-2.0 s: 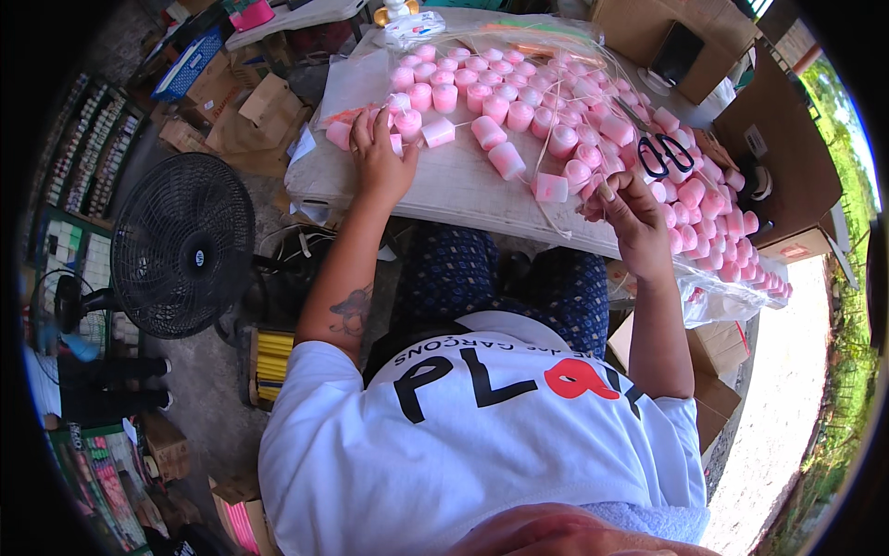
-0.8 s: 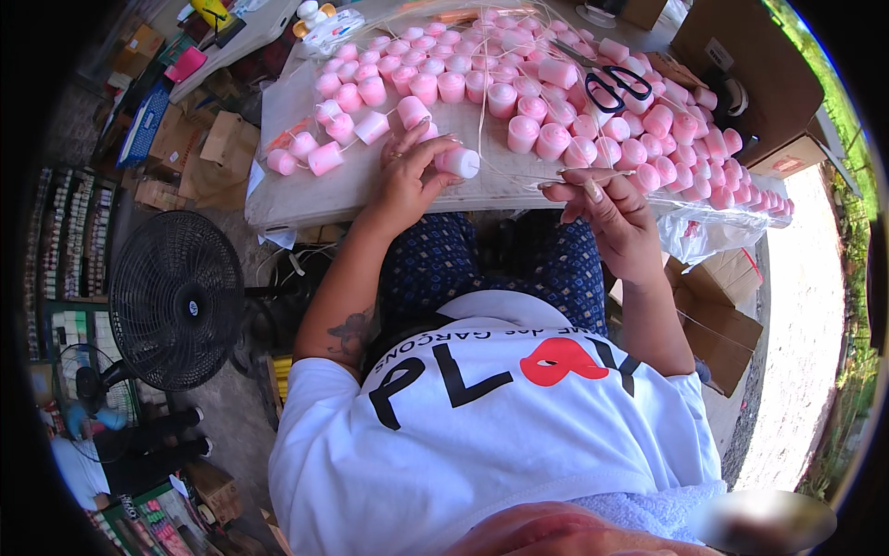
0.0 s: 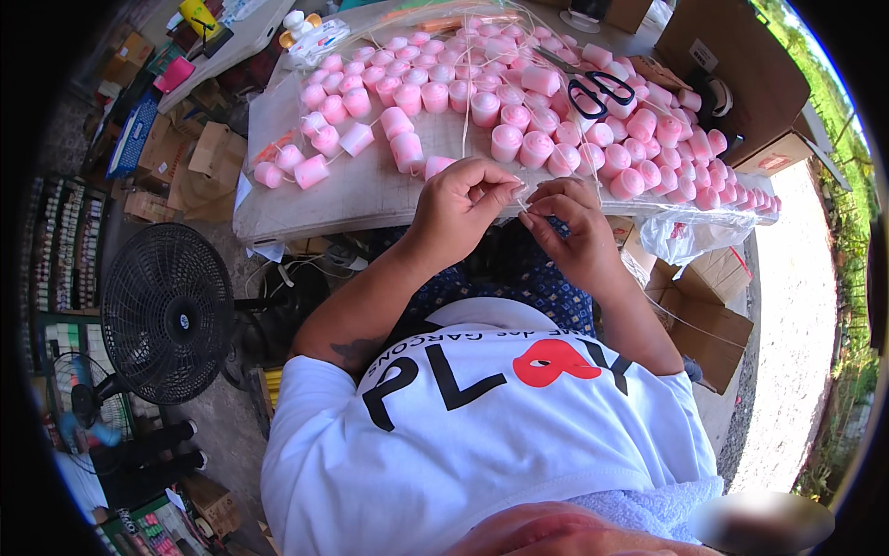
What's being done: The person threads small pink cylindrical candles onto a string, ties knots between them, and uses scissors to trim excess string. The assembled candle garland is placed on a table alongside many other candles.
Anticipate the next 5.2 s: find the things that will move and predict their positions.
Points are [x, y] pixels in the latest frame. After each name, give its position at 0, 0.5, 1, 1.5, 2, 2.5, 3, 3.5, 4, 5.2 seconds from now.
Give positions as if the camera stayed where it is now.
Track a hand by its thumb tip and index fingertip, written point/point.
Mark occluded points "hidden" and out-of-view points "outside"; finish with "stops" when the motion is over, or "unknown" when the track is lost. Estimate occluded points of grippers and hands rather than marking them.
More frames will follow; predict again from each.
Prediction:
thin white string: [522, 203] [510, 193] [525, 175] [524, 180] [521, 190] [509, 189] [510, 194] [512, 195] [500, 176] [499, 182]
left hand: [515, 192]/[512, 179] [502, 176]/[489, 187] [534, 204]/[542, 181] [511, 180]/[518, 171] [504, 184]/[505, 175] [503, 180]/[509, 169] [508, 182]/[490, 180] [508, 184]/[489, 185] [493, 169]/[473, 173] [481, 167]/[470, 178]
right hand: [527, 220]/[533, 210] [510, 208]/[514, 199] [530, 187]/[529, 173] [531, 197]/[529, 190] [531, 197]/[531, 189] [512, 207]/[511, 193] [522, 202]/[505, 195] [517, 204]/[508, 197] [518, 196]/[512, 178] [521, 200]/[517, 182]

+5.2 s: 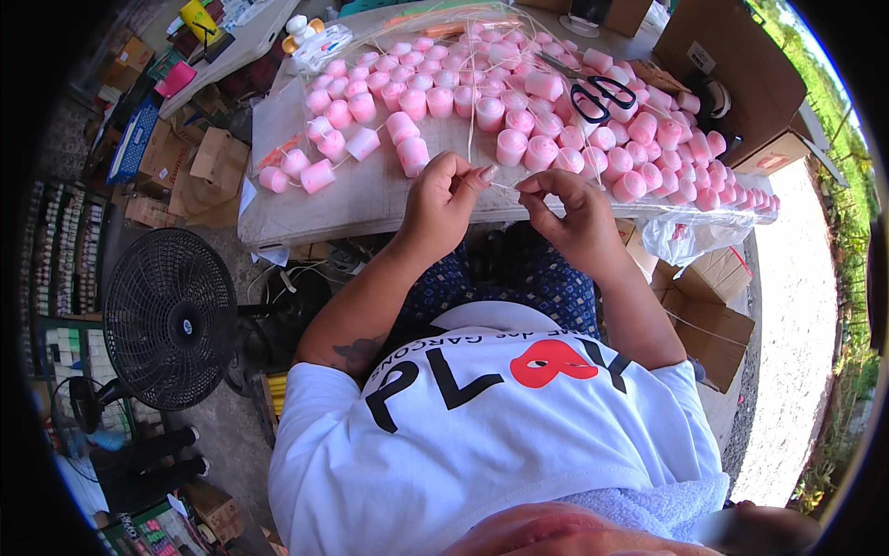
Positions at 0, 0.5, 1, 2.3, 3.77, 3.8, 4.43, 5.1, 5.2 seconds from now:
thin white string: [504, 186] [505, 175] [505, 167] [500, 192] [506, 183] [506, 182] [508, 179] stops
left hand: [487, 171]/[476, 183] [491, 172]/[500, 181] [497, 173]/[498, 167] [499, 176]/[499, 177] [499, 176]/[482, 188] [499, 176]/[483, 187] [500, 172]/[484, 183] [499, 173]/[494, 175] [499, 176]/[495, 175]
right hand: [526, 204]/[522, 186] [512, 185]/[510, 181] [509, 190]/[509, 178] [511, 205]/[510, 192] [518, 194]/[510, 187] [518, 194]/[510, 187] [516, 192]/[517, 185] [511, 189]/[507, 170] [514, 187]/[509, 172]

